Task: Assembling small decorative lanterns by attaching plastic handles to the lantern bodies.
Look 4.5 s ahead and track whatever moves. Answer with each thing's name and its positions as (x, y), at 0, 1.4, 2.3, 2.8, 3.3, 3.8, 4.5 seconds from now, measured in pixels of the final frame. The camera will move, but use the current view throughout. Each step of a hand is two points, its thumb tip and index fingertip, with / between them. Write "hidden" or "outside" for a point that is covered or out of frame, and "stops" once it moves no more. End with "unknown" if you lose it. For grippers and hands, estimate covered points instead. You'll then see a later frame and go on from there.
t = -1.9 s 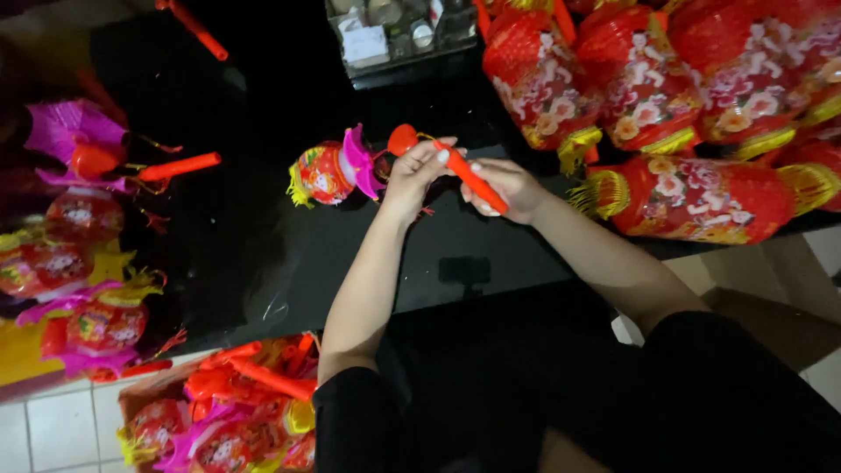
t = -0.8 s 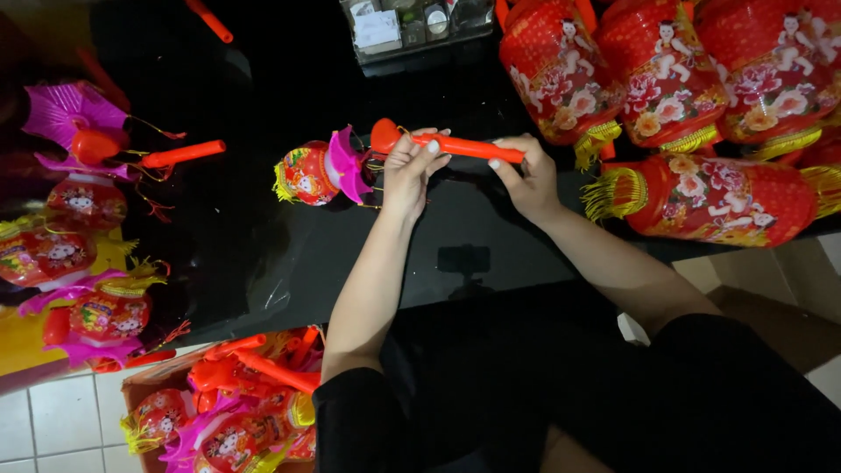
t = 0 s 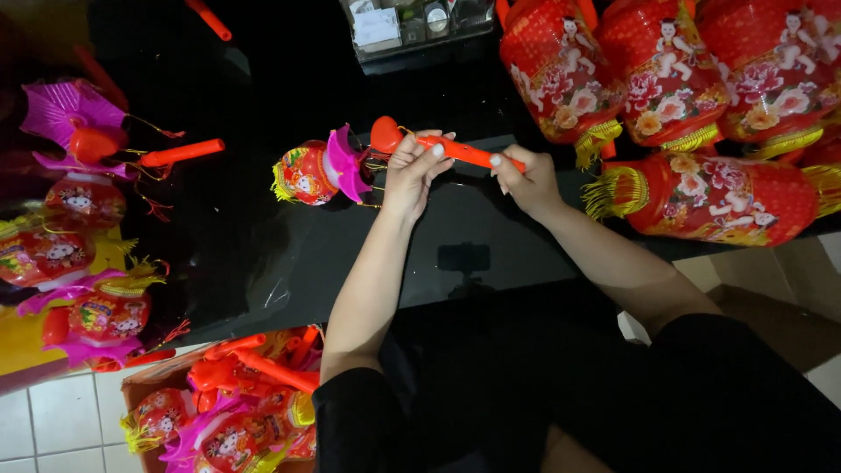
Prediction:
red plastic handle tube: (473, 155) (472, 156) (470, 128) (445, 148) (433, 159) (448, 139) (455, 154)
blue and white battery: hidden hidden (442, 178) (427, 168) (424, 161) hidden hidden
blue and white battery: hidden hidden (453, 184) (435, 176) hidden hidden hidden
left hand: (442, 146)/(439, 132) (421, 137)/(425, 128) (443, 140)/(479, 139) (411, 116)/(428, 144) (407, 135)/(427, 128) (414, 127)/(420, 125) (407, 134)/(416, 122)
right hand: (494, 156)/(492, 173) (486, 166)/(491, 158) (468, 99)/(474, 108) (430, 160)/(438, 130) (423, 175)/(420, 131) (445, 153)/(449, 118) (454, 174)/(454, 161)

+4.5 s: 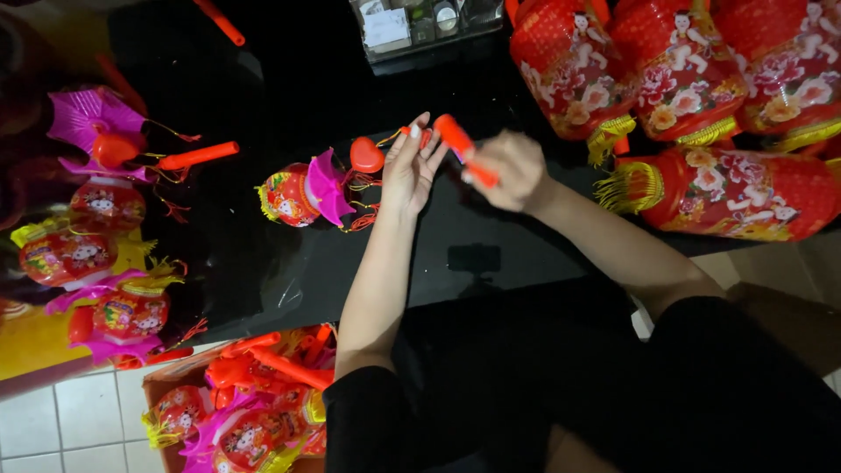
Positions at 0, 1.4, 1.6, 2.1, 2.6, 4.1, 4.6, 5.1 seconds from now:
small red lantern with magenta roof: (302, 193) (302, 193) (302, 193) (302, 193) (302, 193) (302, 193) (329, 185) (359, 235)
red plastic handle tube: (467, 150) (459, 145) (460, 143) (463, 145) (465, 144) (468, 150) (473, 154) (477, 174)
left hand: (418, 131)/(427, 119) (412, 128)/(406, 120) (415, 127)/(410, 115) (421, 130)/(415, 112) (422, 131)/(415, 113) (441, 144)/(433, 127) (453, 155)/(438, 131) (452, 207)/(447, 203)
right hand: (466, 169)/(465, 157) (471, 153)/(468, 139) (473, 155)/(471, 142) (471, 161)/(477, 149) (473, 156)/(477, 148) (467, 157)/(469, 147) (471, 167)/(477, 147) (472, 186)/(478, 175)

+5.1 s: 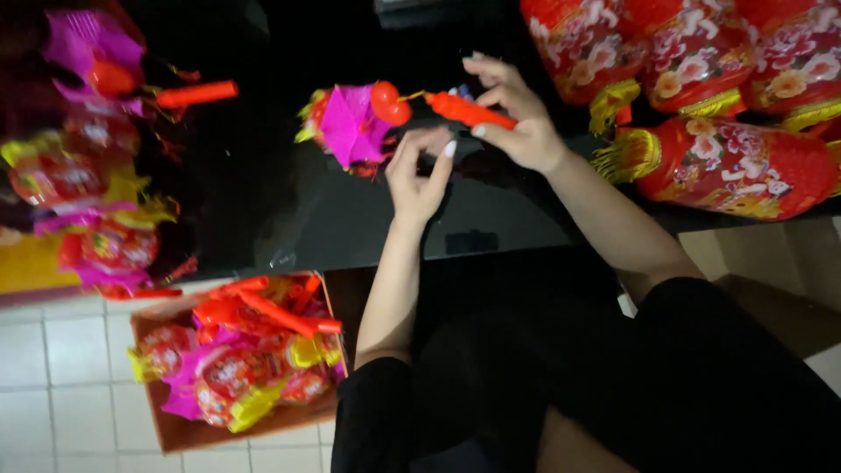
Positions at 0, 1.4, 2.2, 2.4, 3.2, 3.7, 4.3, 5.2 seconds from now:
small red lantern with magenta roof: (344, 124) (251, 321) (312, 339) stops
red plastic handle tube: (476, 114) (300, 310) hidden hidden hidden hidden hidden hidden
small red lantern with magenta roof: (59, 181) hidden hidden hidden (47, 104) (393, 52) (420, 96) (446, 75)
red plastic handle tube: (142, 293) hidden hidden hidden hidden (477, 206) (443, 224) (515, 160)
left hand: (447, 146)/(443, 142) (261, 302)/(222, 325) (139, 171)/(19, 182) (117, 133)/(24, 148) (14, 78)/(6, 80) (371, 67)/(366, 31) (389, 59)/(393, 60) (385, 111)/(414, 54)
right hand: (470, 126)/(477, 115) (310, 323)/(265, 271) (368, 158)/(360, 145) (372, 149)/(364, 136) (375, 146)/(381, 95) (413, 110)/(429, 24) (426, 64)/(421, 55) (456, 21)/(446, 19)

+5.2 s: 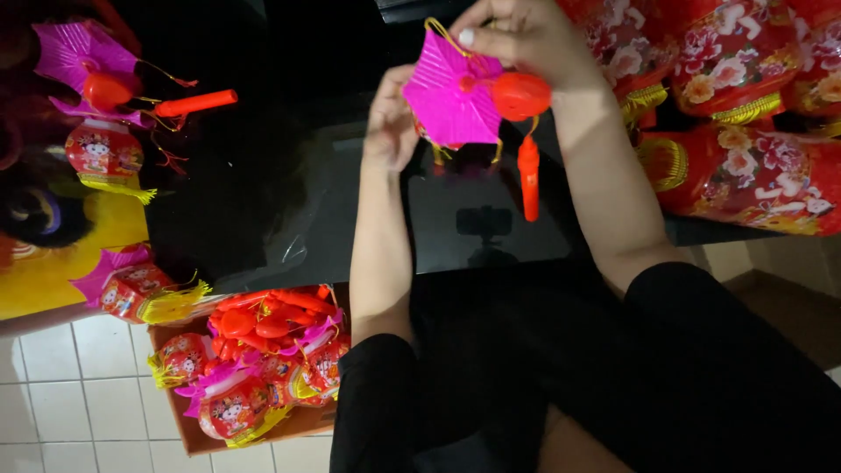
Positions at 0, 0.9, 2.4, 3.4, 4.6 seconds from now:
small red lantern with magenta roof: (453, 99) (401, 83) (401, 171) (282, 142) (282, 142)
red plastic handle tube: (530, 179) (468, 113) (531, 58) (512, 109) (485, 91)
left hand: (388, 139)/(418, 73) (399, 109)/(397, 68) (404, 139)/(410, 144) (486, 114)/(488, 64) (445, 84)/(450, 66)
right hand: (463, 41)/(452, 37) (447, 109)/(434, 45) (521, 81)/(529, 60) (517, 105)/(509, 124) (527, 91)/(510, 83)

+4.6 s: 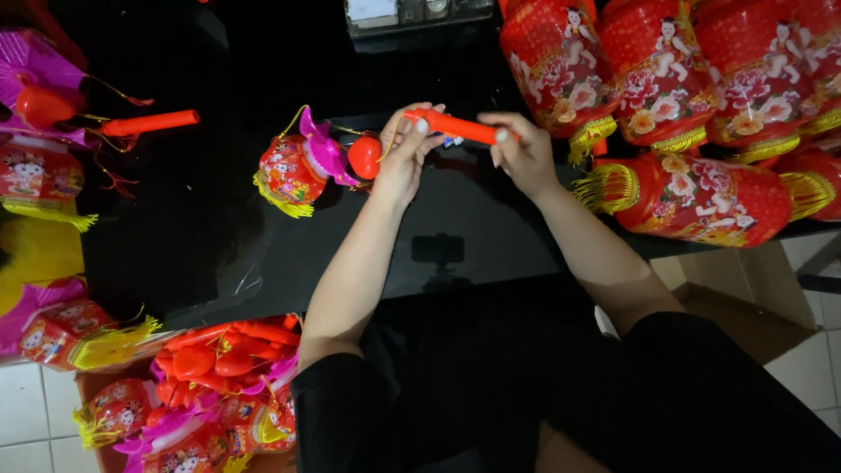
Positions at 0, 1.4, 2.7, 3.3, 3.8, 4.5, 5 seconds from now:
red plastic handle tube: (460, 127) (470, 131) (485, 115) (385, 119) (409, 114) (433, 133) (441, 140)
blue and white battery: (441, 138) (441, 138) (441, 138) (439, 131) (441, 137) (474, 103) (472, 117)
left hand: (424, 120)/(427, 103) (427, 122)/(427, 104) (401, 110)/(408, 111) (390, 100)/(390, 114) (426, 114)/(420, 113) (448, 134)/(438, 130) (455, 138)/(446, 137)
right hand: (499, 129)/(483, 121) (483, 136)/(487, 122) (491, 142)/(501, 133) (430, 134)/(433, 110) (430, 146)/(442, 119) (475, 109)/(470, 98) (471, 115)/(464, 110)

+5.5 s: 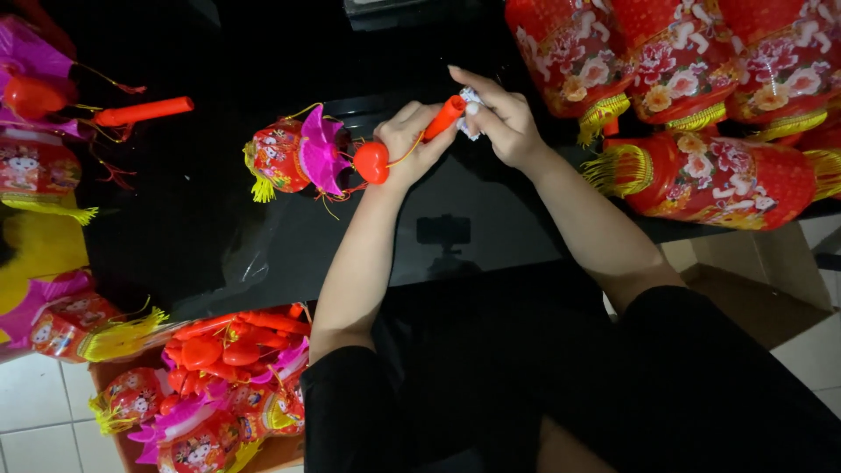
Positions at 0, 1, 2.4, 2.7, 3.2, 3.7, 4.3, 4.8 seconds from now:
red plastic handle tube: (443, 118) (428, 106) (434, 108) (447, 125) (458, 133) (435, 107) (444, 112) (440, 117)
blue and white battery: (470, 124) (457, 115) (470, 114) (488, 100) (494, 113) (421, 81) (417, 92) (411, 100)
left hand: (456, 122)/(452, 113) (444, 108)/(433, 109) (449, 111)/(439, 115) (463, 124)/(454, 123) (469, 136)/(463, 118) (445, 108)/(446, 99) (398, 84)/(401, 81) (395, 91)/(400, 72)
right hand: (471, 106)/(455, 74) (457, 99)/(458, 75) (465, 102)/(456, 95) (469, 108)/(473, 97) (474, 117)/(465, 126) (436, 146)/(430, 84) (439, 121)/(435, 91) (435, 126)/(431, 102)

